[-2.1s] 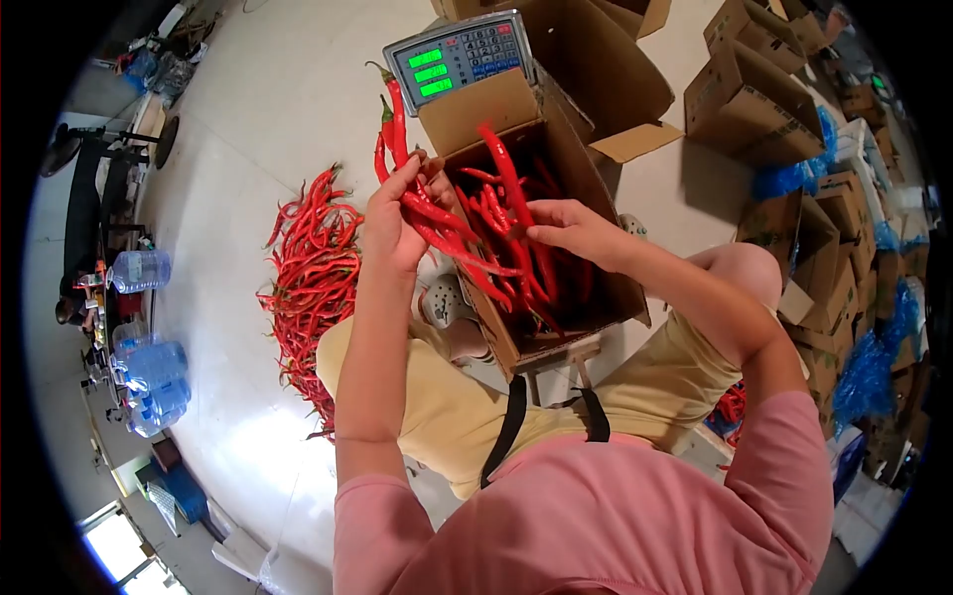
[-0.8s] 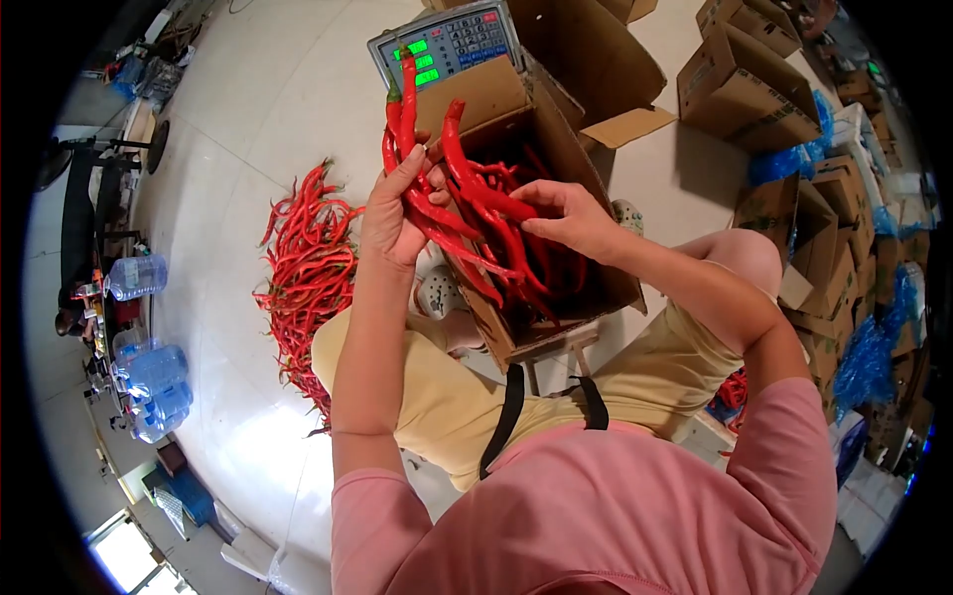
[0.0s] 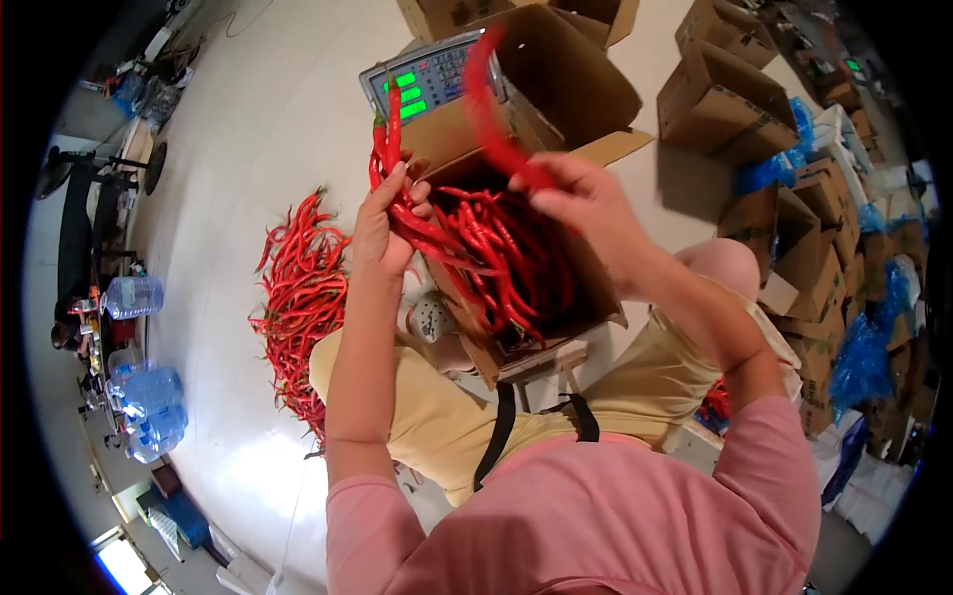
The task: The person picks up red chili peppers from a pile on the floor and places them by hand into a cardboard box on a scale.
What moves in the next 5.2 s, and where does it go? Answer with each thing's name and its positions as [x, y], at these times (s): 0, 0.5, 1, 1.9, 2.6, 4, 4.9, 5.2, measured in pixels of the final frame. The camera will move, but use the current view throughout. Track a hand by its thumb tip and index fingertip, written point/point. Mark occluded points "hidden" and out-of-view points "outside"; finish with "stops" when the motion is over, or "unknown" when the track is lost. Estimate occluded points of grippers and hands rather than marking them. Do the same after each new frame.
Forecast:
bunch of red chili peppers: [408, 217] [440, 223] [462, 224] [448, 206] [427, 203] [485, 243] hidden hidden
curved red chili pepper: [488, 131] [778, 397] hidden hidden hidden hidden hidden hidden
slender red chili pepper: hidden hidden hidden [528, 154] [537, 195] hidden hidden hidden
long red chili pepper: hidden hidden hidden hidden hidden [495, 217] [492, 295] hidden
left hand: [399, 168]/[407, 152] [428, 175]/[433, 172] [445, 197]/[450, 186] [440, 191]/[446, 166] [404, 182]/[417, 160] [408, 184]/[412, 166] [299, 373]/[293, 370] [370, 425]/[372, 426]
right hand: [541, 199]/[527, 167] [794, 391]/[791, 383] [769, 264]/[764, 234] [529, 171]/[509, 159] [535, 192]/[526, 179] [506, 254]/[496, 243] [505, 298]/[492, 284] [498, 301]/[479, 285]

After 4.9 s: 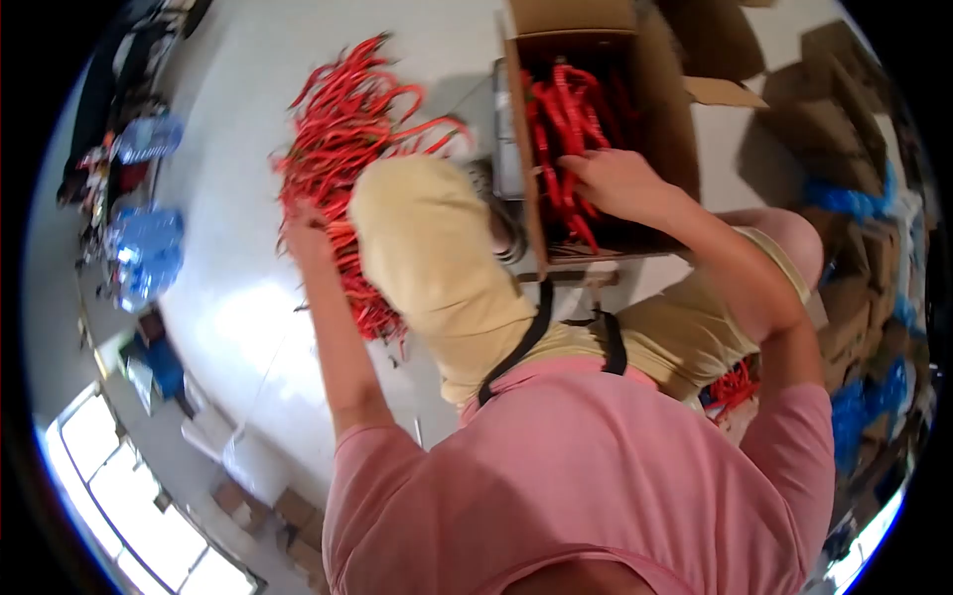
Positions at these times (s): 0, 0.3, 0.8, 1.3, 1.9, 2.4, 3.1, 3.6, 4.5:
bunch of red chili peppers: hidden hidden hidden hidden hidden [303, 216] [287, 85] [578, 60] [546, 71]
hooked red chili pepper: hidden hidden hidden hidden hidden hidden [221, 44] [570, 9] [537, 22]
left hand: [313, 215]/[308, 210] [375, 287]/[377, 289] [364, 256]/[361, 252] [354, 228]/[344, 217] [364, 212]/[355, 192] [315, 213]/[299, 201] [211, 53]/[238, 9] [572, 4]/outside [532, 15]/[539, 9]
right hand: [585, 187]/[574, 167] [578, 187]/[559, 162] [566, 189]/[546, 168] [595, 65]/outside [576, 72]/[569, 21] [574, 79]/[558, 37] [631, 68]/[593, 39] [631, 109]/[611, 79] [663, 113]/[657, 76]

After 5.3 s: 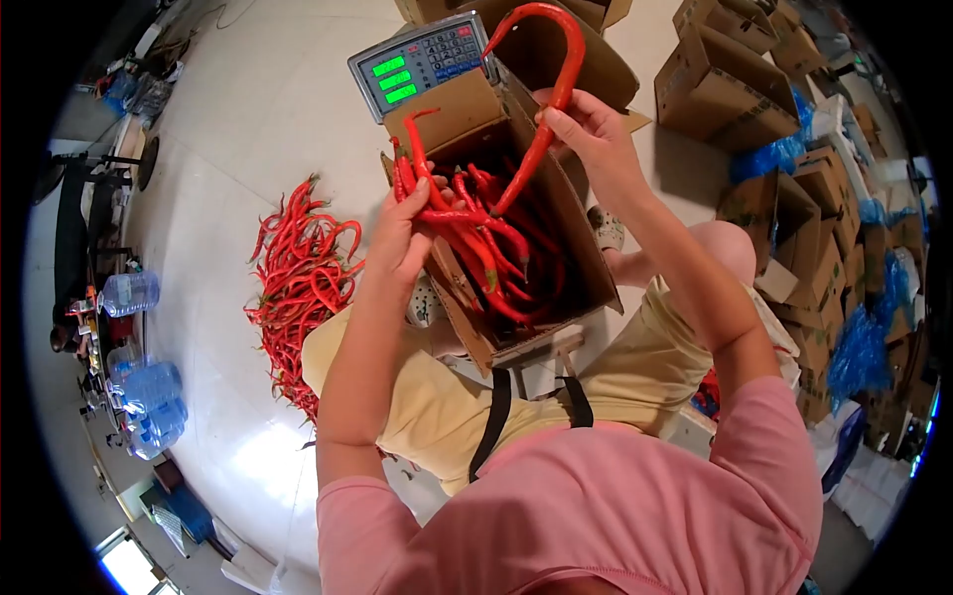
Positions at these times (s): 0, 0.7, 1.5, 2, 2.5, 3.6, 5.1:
bunch of red chili peppers: [450, 220] [431, 224] [453, 211] [437, 202] [426, 242] hidden hidden
hooked red chili pepper: [563, 92] [578, 95] [526, 183] hidden hidden hidden hidden
thick red chili pepper: hidden hidden [453, 205] [434, 185] [499, 216] hidden hidden
left hand: [423, 179]/[430, 167] [400, 178]/[422, 169] [432, 176]/[441, 166] [403, 159]/[421, 144] [385, 164]/[403, 156] [488, 205]/[493, 205] [405, 160]/[418, 156]
right hand: [553, 113]/[541, 101] [567, 103]/[563, 90] [524, 171]/[522, 139] [501, 197]/[492, 177] [505, 235]/[499, 214] [528, 261]/[522, 256] [507, 271]/[485, 249]

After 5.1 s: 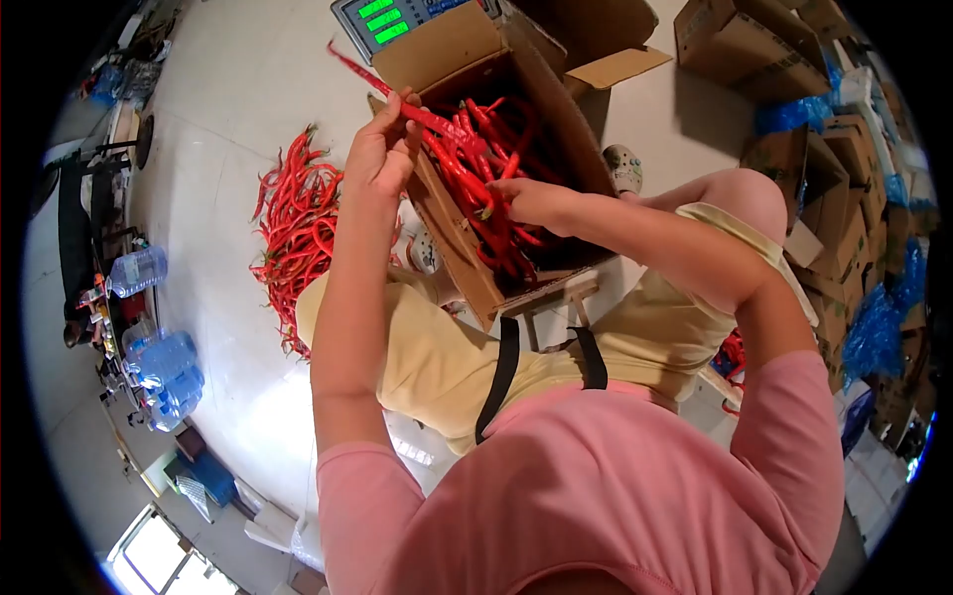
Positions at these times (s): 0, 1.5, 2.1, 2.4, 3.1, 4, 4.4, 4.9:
bunch of red chili peppers: hidden hidden hidden hidden [336, 339] [320, 360] [210, 398] [442, 149]
left hand: [389, 97]/[405, 93] [393, 391]/[392, 390] [374, 373]/[365, 372] [367, 357]/[359, 365] [328, 328]/[334, 336] [306, 356]/[305, 348] [187, 404]/[178, 375] [471, 169]/[485, 144]
right hand: [512, 214]/[488, 190] [461, 186]/[423, 195] [486, 169]/[448, 152] [485, 177]/[445, 164] [476, 168]/[446, 163] [503, 166]/[474, 156] [503, 220]/[460, 219] [459, 121]/[447, 98]

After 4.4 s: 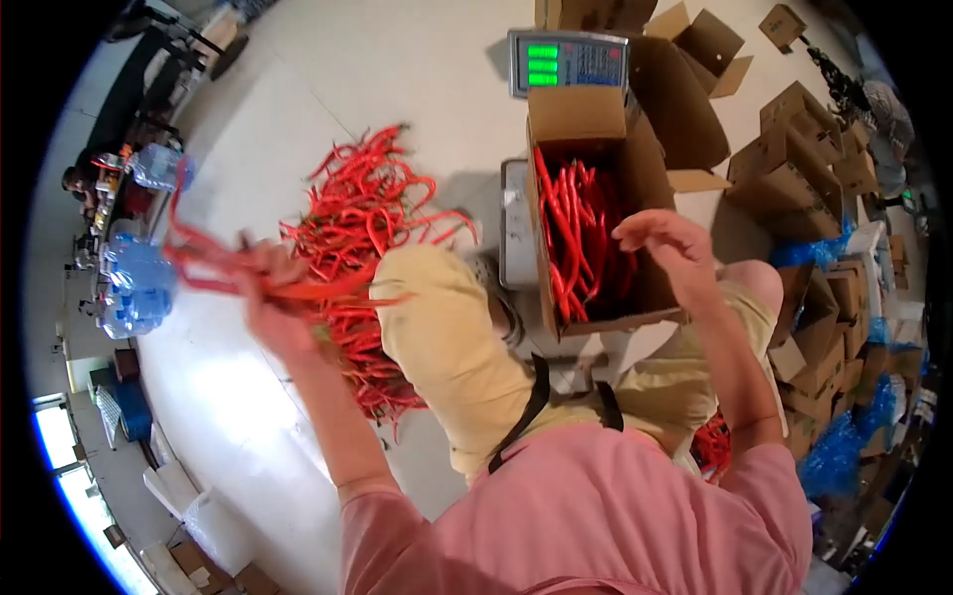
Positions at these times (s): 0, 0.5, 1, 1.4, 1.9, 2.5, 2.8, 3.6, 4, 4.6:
bunch of red chili peppers: [276, 280] [612, 179] [558, 162] [575, 176] [581, 185] [592, 186] [596, 192] [595, 200] [621, 192] [598, 241]
long wavy red chili pepper: hidden [624, 131] [667, 157] [681, 154] [695, 134] hidden hidden hidden hidden hidden
orange chili pepper: hidden hidden [556, 130] [579, 152] [590, 160] [627, 171] [645, 170] hidden hidden hidden
left hand: [242, 269]/[251, 234] [623, 203]/[630, 192] [575, 157]/[575, 141] [595, 167]/[587, 143] [599, 174]/[596, 164] [605, 168]/[605, 151] [612, 181]/[613, 174] [611, 182]/[601, 157] [602, 168]/[593, 148] [492, 116]/[484, 104]
right hand: [651, 239]/[630, 225] [637, 167]/[628, 149] [667, 173]/[656, 164] [683, 169]/[671, 161] [696, 139]/[687, 131] [627, 180]/[624, 177] [644, 168]/[650, 168] [611, 202]/[602, 202] [623, 200]/[615, 188] [602, 216]/[602, 208]

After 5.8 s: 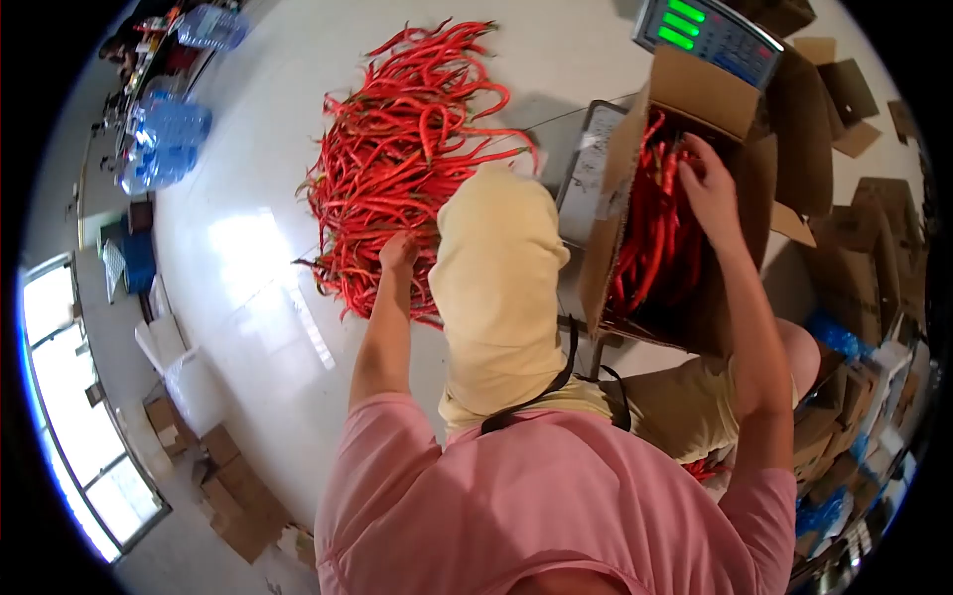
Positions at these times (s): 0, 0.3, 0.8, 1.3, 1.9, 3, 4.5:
bunch of red chili peppers: hidden hidden hidden hidden [393, 176] [676, 41] [756, 177]
left hand: [409, 234]/[412, 231] [419, 202]/[418, 198] [410, 233]/[408, 206] [404, 213]/[410, 190] [404, 190]/[399, 167] outside [782, 161]/[773, 126]
right hand: [683, 164]/[687, 139] [690, 177]/[685, 152] [685, 178]/[677, 155] [686, 177]/[677, 155] [687, 178]/[678, 156] [803, 275]/[834, 254] [779, 243]/[767, 213]

